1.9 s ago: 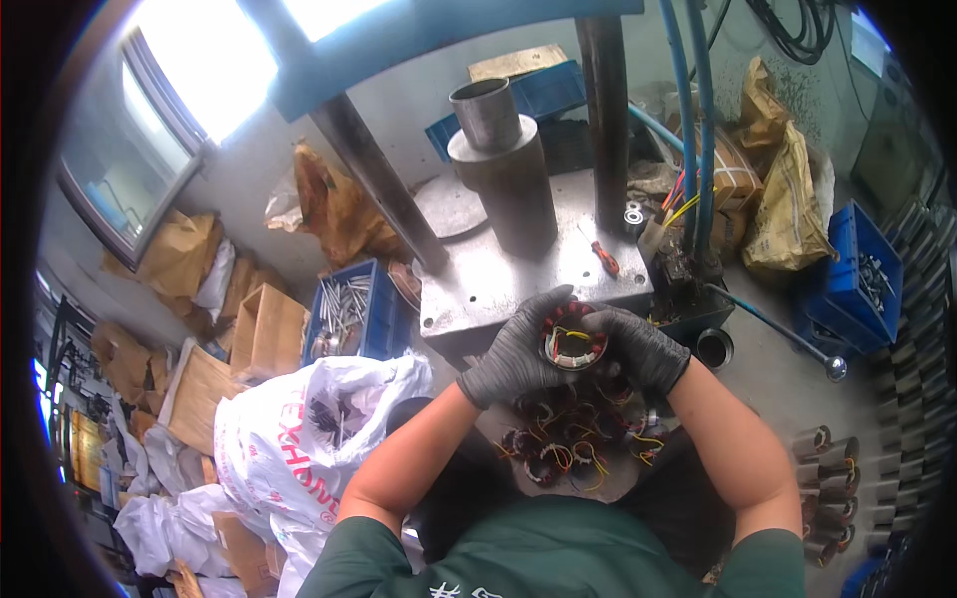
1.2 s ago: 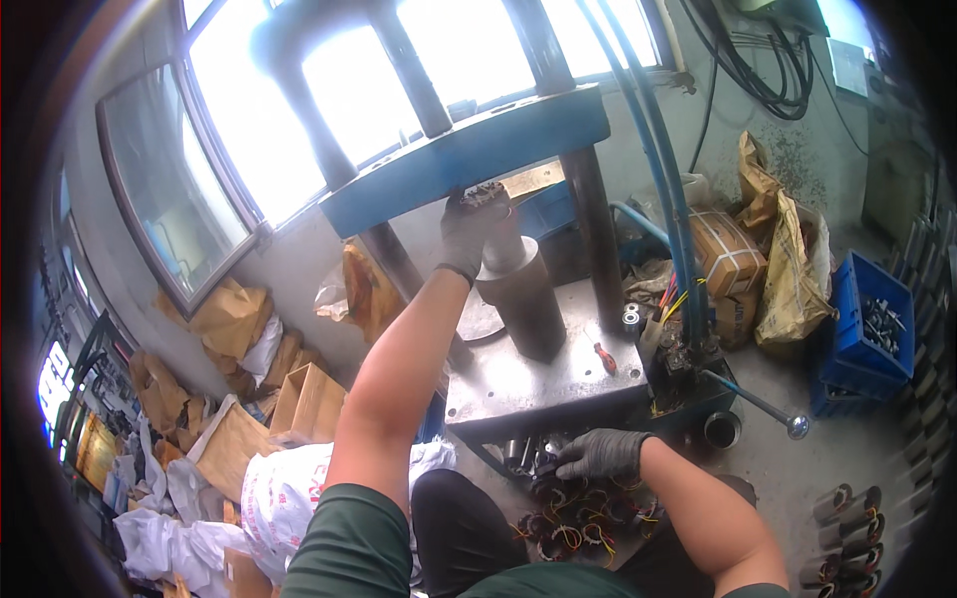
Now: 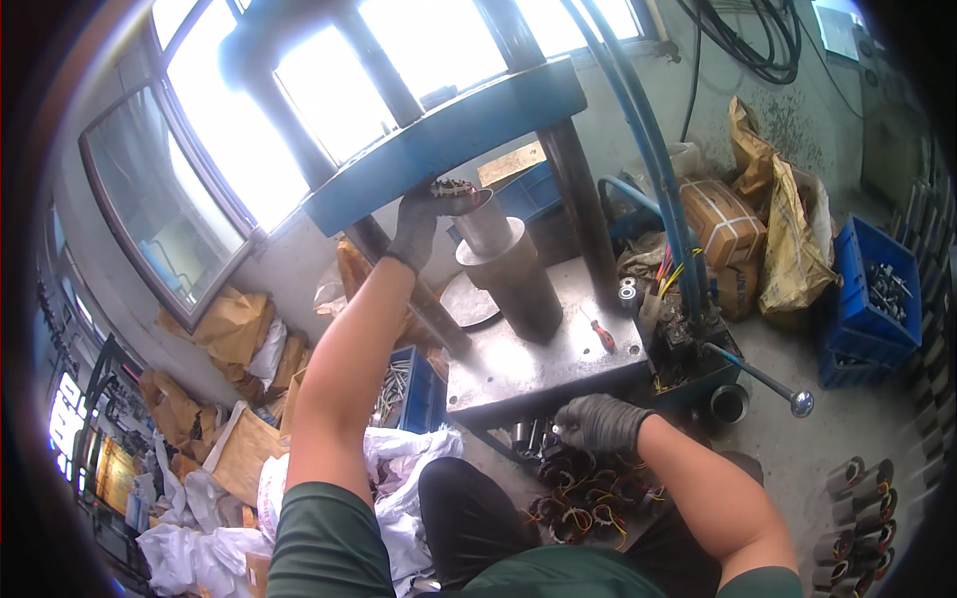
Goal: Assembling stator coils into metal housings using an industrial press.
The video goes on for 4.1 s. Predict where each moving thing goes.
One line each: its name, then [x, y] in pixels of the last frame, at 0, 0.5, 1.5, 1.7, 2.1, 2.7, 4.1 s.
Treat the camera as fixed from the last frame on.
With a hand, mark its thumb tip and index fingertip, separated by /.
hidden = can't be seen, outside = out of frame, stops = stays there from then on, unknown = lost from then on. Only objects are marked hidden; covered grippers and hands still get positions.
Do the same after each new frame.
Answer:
wound stator coil with colored leads: [452, 191] [522, 344] [531, 342] [479, 269] [438, 186] [463, 192] [469, 189]
left hand: [464, 205]/[451, 171] [528, 365]/[529, 340] [524, 355]/[536, 331] [492, 278]/[485, 247] [468, 194]/[446, 172] [483, 199]/[453, 185] [477, 561]/[471, 549]
right hand: [566, 440]/[560, 431] [567, 362]/[569, 339] [574, 362]/[579, 357] [582, 370]/[580, 365] [563, 404]/[560, 396] [557, 457]/[576, 443] [624, 409]/[614, 397]

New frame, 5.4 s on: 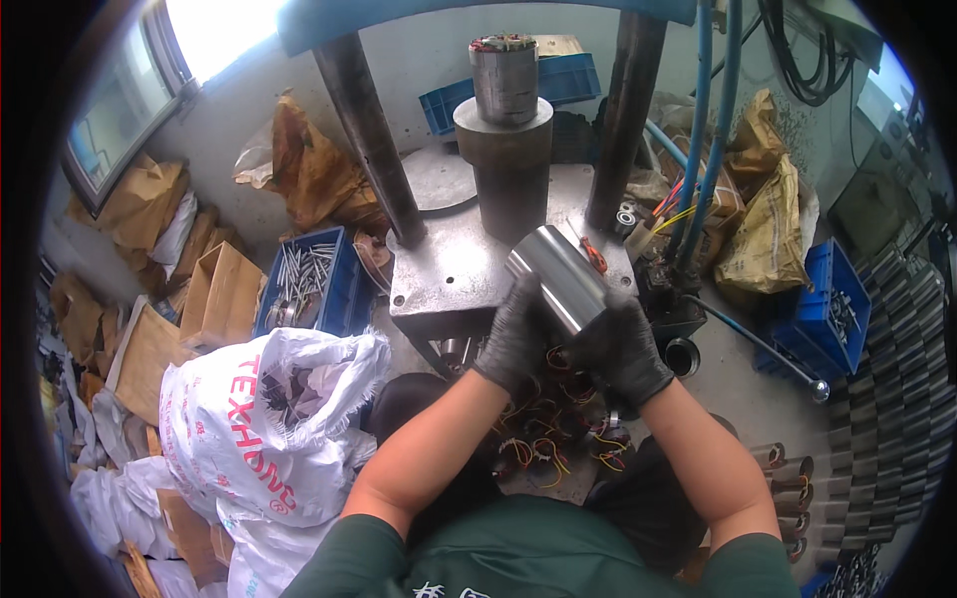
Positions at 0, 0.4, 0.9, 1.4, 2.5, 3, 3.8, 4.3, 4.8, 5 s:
shiny cylindrical metal housing: [559, 278] [530, 265] [489, 255] [478, 255] [432, 36] [466, 15] [483, 1] [492, 17] stops
press lever with chrome ball knob: [757, 341] [757, 341] [754, 333] [751, 264] [741, 263] [737, 276] [749, 285] [742, 318] [722, 360] [727, 362]
left hand: [527, 272]/[561, 254] [494, 255]/[545, 253] [435, 253]/[499, 243] [465, 259]/[493, 245] [452, 29]/[421, 33] [494, 17]/[452, 12] [516, 22]/[472, 3] [524, 66]/[489, 54] [534, 69]/[495, 53] [532, 74]/[490, 54]
right hand: [578, 319]/[560, 287] [579, 333]/[573, 290] [821, 373]/[836, 351] [818, 211]/[834, 202] [806, 216]/[830, 209] [808, 218]/[826, 210] [816, 224]/[814, 220] [780, 334]/[778, 312] [733, 441]/[743, 439] [735, 437]/[746, 436]

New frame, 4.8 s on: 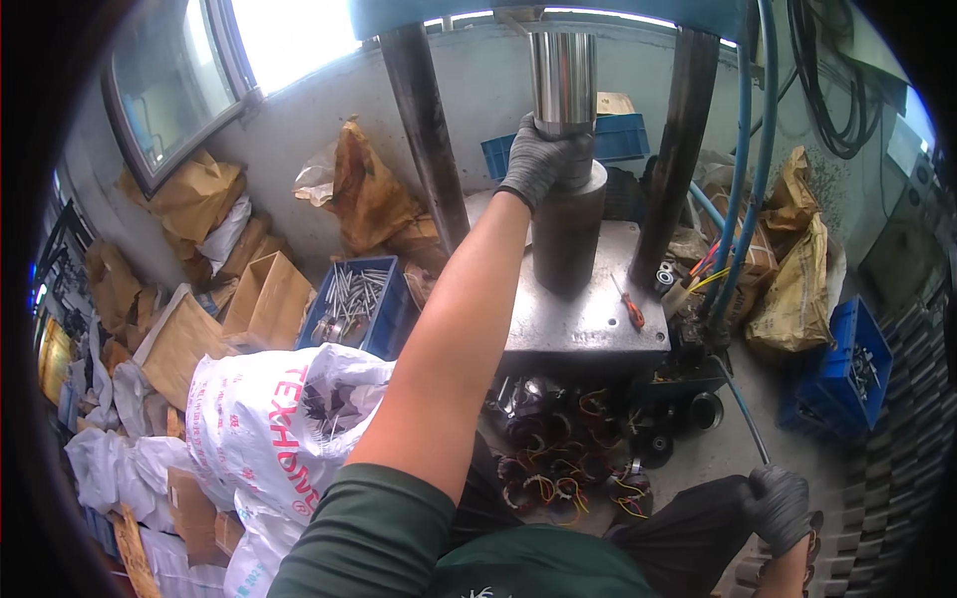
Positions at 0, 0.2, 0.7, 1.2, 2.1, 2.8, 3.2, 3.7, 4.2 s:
press lever with chrome ball knob: [743, 414] [747, 416] [749, 417] [747, 412] [747, 386] [742, 403] [785, 335] [741, 417] [746, 418]
left hand: [595, 136]/[559, 115] [592, 140]/[555, 115] [593, 140]/[551, 110] [594, 137]/[552, 108] [590, 143]/[549, 106] [584, 119]/[567, 102] [604, 138]/[561, 108] [597, 135]/[558, 103] [586, 137]/[549, 110]
right hand: [745, 489]/[755, 488] [747, 485]/[757, 485] [750, 482]/[761, 486] [756, 478]/[761, 479] [783, 426]/[777, 407] [763, 475]/[761, 458] [840, 265]/[836, 250] [743, 490]/[748, 484] [746, 488]/[752, 486]

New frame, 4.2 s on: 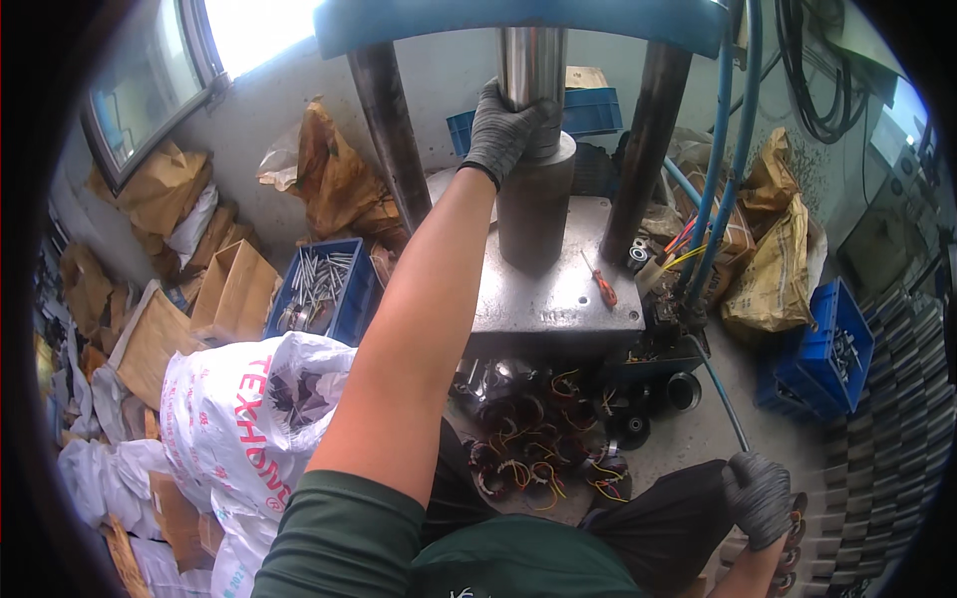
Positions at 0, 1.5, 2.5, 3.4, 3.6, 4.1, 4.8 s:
shiny cylindrical metal housing: [532, 69] [535, 97] [533, 101] [532, 103] [536, 102] [518, 152] [488, 275]
press lever with chrome ball knob: [725, 401] [732, 395] [732, 391] [759, 344] [763, 310] [761, 309] [757, 384]
left hand: [553, 107]/[515, 81] [557, 115]/[521, 96] [554, 119]/[517, 103] [557, 121]/[523, 105] [556, 118]/[522, 97] [542, 176]/[516, 140] [499, 281]/[495, 258]
right hand: [728, 472]/[734, 471] [747, 479]/[741, 468] [749, 463]/[743, 452] [820, 315]/[817, 297] [810, 226]/[812, 225] [805, 222]/[813, 210] [603, 382]/[604, 328]

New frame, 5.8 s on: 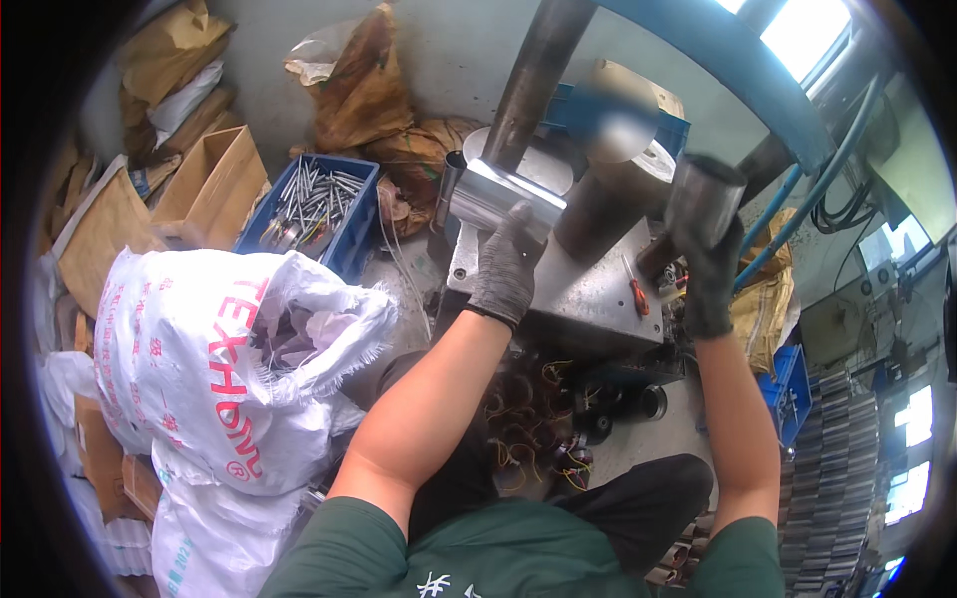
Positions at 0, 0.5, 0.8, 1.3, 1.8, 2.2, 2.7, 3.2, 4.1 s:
wound stator coil with colored leads: hidden hidden [641, 306] [676, 445] [678, 552] [684, 580] hidden hidden hidden
shiny cylindrical metal housing: [507, 206] [573, 228] [636, 311] [668, 444] [670, 549] [675, 577] hidden hidden hidden
short dull steel guide sleeve: [703, 197] [668, 138] [668, 148] stops
left hand: [520, 208]/[510, 201] [593, 241]/[572, 213] [624, 313]/[620, 281] [568, 306]/[580, 279] [503, 244]/[505, 225] [510, 245]/[511, 226] [523, 259]/[523, 239] [543, 274]/[541, 255] [599, 303]/[604, 265]
right hand: [668, 229]/[702, 199] [654, 163]/[694, 152] [655, 314]/[639, 298] [677, 451]/[673, 445] [675, 554]/[669, 554] [680, 578]/[676, 577] [635, 502]/[633, 498] [579, 445]/[585, 434] [700, 357]/[691, 325]

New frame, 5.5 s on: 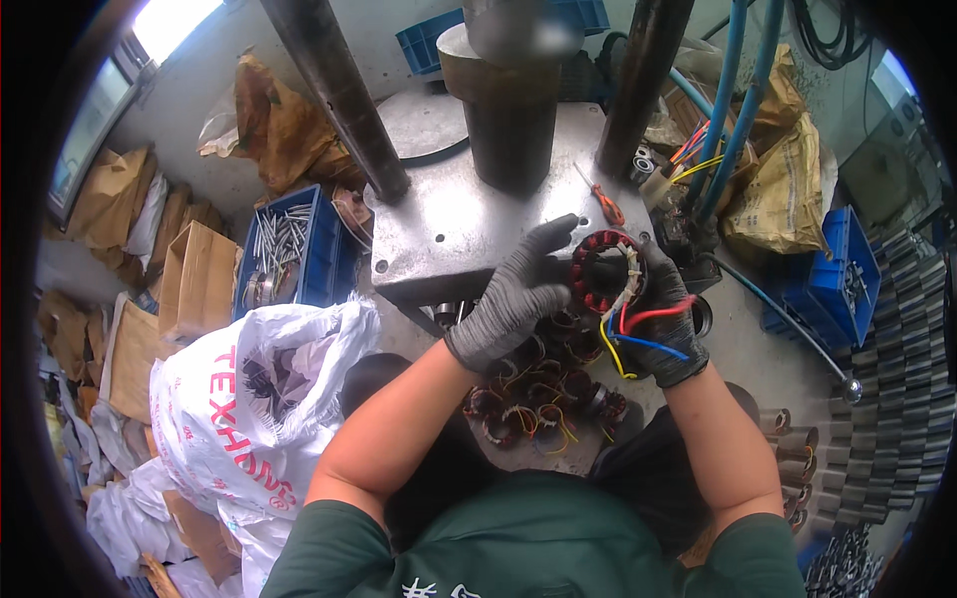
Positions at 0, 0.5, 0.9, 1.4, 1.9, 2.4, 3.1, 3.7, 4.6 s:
wound stator coil with colored leads: [609, 272] [589, 284] [609, 276] [624, 272] [601, 286] [618, 280] [650, 257] [608, 272] [601, 291]
left hand: [581, 301]/[578, 227] [574, 271]/[564, 252] [528, 229]/[525, 230] [577, 272]/[576, 246] [580, 273]/[574, 261] [535, 235]/[530, 241] [583, 258]/[590, 231] [589, 291]/[607, 272] [601, 304]/[592, 261]
right hand: [648, 241]/[607, 238] [625, 271]/[601, 238] [639, 280]/[606, 245] [668, 280]/[628, 230] [631, 311]/[593, 251] [657, 305]/[614, 241] [672, 309]/[664, 210] [627, 294]/[601, 252] [607, 323]/[604, 245]

